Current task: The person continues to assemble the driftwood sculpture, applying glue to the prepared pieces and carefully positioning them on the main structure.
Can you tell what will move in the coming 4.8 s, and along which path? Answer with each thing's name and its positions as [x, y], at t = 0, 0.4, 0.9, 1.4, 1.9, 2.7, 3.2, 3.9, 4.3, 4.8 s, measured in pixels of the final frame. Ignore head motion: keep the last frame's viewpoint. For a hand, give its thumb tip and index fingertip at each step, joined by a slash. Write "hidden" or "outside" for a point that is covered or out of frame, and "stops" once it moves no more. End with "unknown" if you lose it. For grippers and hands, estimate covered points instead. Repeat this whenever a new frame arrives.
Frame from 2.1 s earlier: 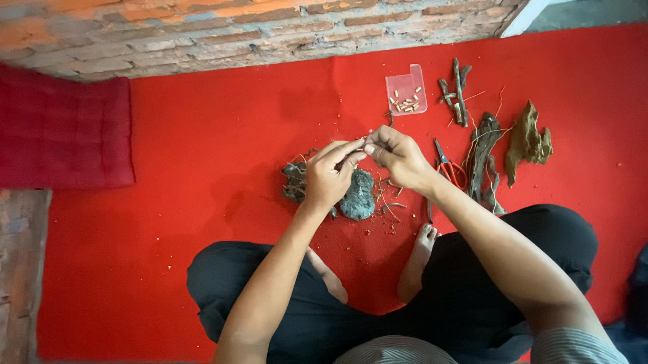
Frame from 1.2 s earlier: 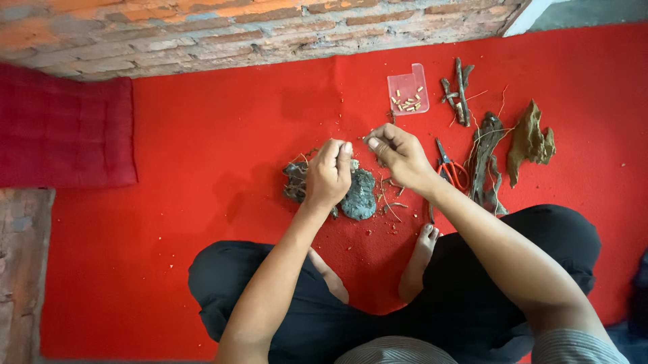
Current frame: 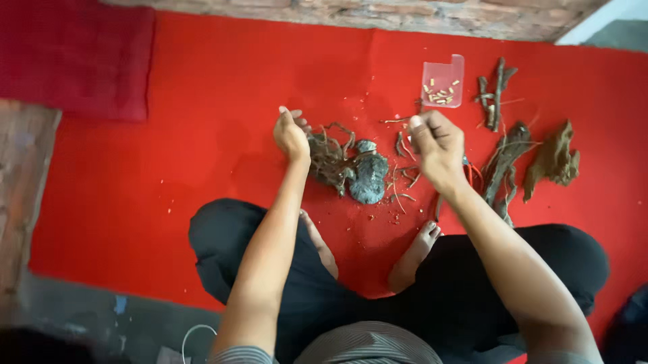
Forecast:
driftwood sculpture with roots: [328, 160] [328, 160] [328, 160] [322, 149] [325, 139] [346, 130] [381, 62] [339, 70] [332, 71] [329, 74]
left hand: [281, 109]/[300, 112] [301, 172]/[311, 170] [314, 173]/[316, 174] [312, 165]/[310, 169] [316, 154]/[311, 159] [315, 146]/[306, 147] [319, 84]/[295, 70] [314, 107]/[282, 101] [323, 110]/[288, 102] [318, 106]/[287, 99]
right hand: [414, 119]/[409, 135] [415, 114]/[411, 124] [421, 108]/[419, 116] [430, 104]/[427, 110] [430, 101]/[428, 107] [430, 105]/[428, 111] [439, 106]/[440, 105] [413, 128]/[415, 125] stops

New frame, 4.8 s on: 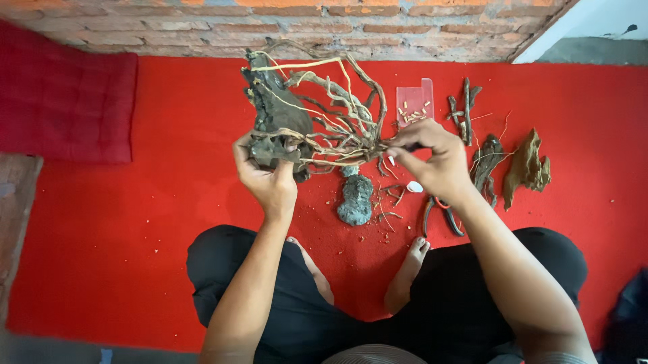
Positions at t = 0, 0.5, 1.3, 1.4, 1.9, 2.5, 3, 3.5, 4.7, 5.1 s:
left hand: [296, 138]/[266, 134] [294, 137]/[267, 136] [300, 138]/[270, 134] [300, 139]/[270, 134] [299, 138]/[271, 136] [304, 140]/[272, 137] [303, 139]/[282, 146] [302, 134]/[282, 139] [296, 132]/[277, 137] [298, 132]/[276, 140]
right hand: [388, 151]/[391, 147] [431, 135]/[436, 133] [430, 131]/[435, 131] [427, 130]/[431, 132] [406, 144]/[405, 136] [408, 131]/[413, 127] [387, 146]/[386, 142] [391, 143]/[387, 140] [393, 145]/[392, 144] [394, 145]/[391, 148]

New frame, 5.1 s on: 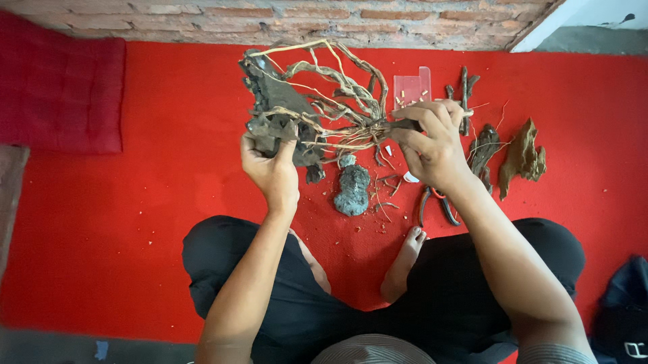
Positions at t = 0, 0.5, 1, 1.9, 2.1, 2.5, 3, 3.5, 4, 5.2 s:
left hand: [296, 119]/[273, 126] [295, 124]/[272, 128] [298, 125]/[271, 127] [294, 121]/[267, 127] [295, 120]/[267, 128] [296, 122]/[266, 128] [296, 123]/[267, 127] [296, 121]/[269, 125] [296, 123]/[267, 126] [280, 124]/[250, 121]
right hand: [395, 132]/[392, 135] [392, 133]/[394, 131] [391, 137]/[390, 135] [390, 136]/[388, 132] [388, 139]/[388, 133] [386, 139]/[384, 133] [384, 141]/[382, 136] [385, 139]/[384, 135] [383, 141]/[383, 135] [376, 210]/[382, 208]

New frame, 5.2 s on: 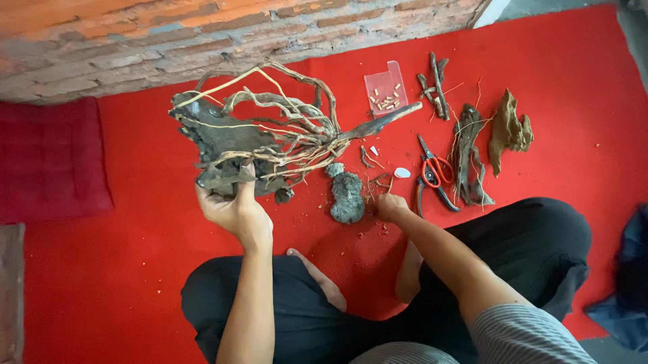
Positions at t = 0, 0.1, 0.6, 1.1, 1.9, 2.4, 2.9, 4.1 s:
driftwood sculpture with roots: [258, 136] [258, 135] [249, 138] [241, 142] [261, 142] stops
long thin pale root: [370, 192] [368, 192] [351, 211] [451, 93] [399, 147] [400, 148] [401, 147] [393, 151]
left hand: [252, 160]/[222, 163] [253, 160]/[224, 163] [249, 163]/[219, 169] [240, 162]/[211, 172] [262, 158]/[232, 168] stops
right hand: [375, 211]/[381, 208] [374, 210]/[381, 207] [364, 181]/[363, 181] [437, 81]/[440, 81] [368, 146]/[371, 137] [365, 146]/[367, 138] [367, 144]/[369, 137] [363, 147]/[366, 141]

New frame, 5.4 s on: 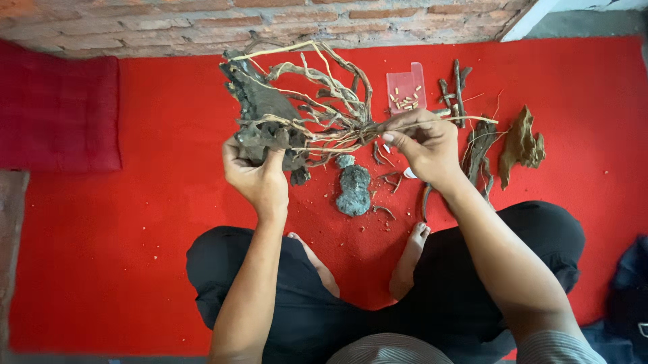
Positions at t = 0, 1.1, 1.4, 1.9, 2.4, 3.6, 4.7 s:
long thin pale root: [443, 119] [442, 118] [442, 119] [441, 123] [442, 133] [434, 145] [435, 145]

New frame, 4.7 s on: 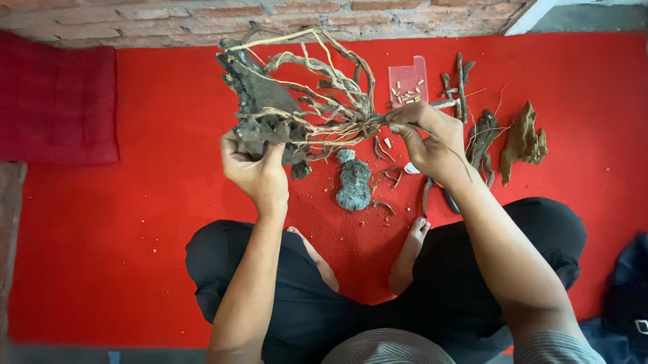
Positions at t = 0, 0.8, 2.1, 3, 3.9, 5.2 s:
long thin pale root: [438, 140] [443, 137] [438, 136] [428, 147] [429, 148] [420, 144]

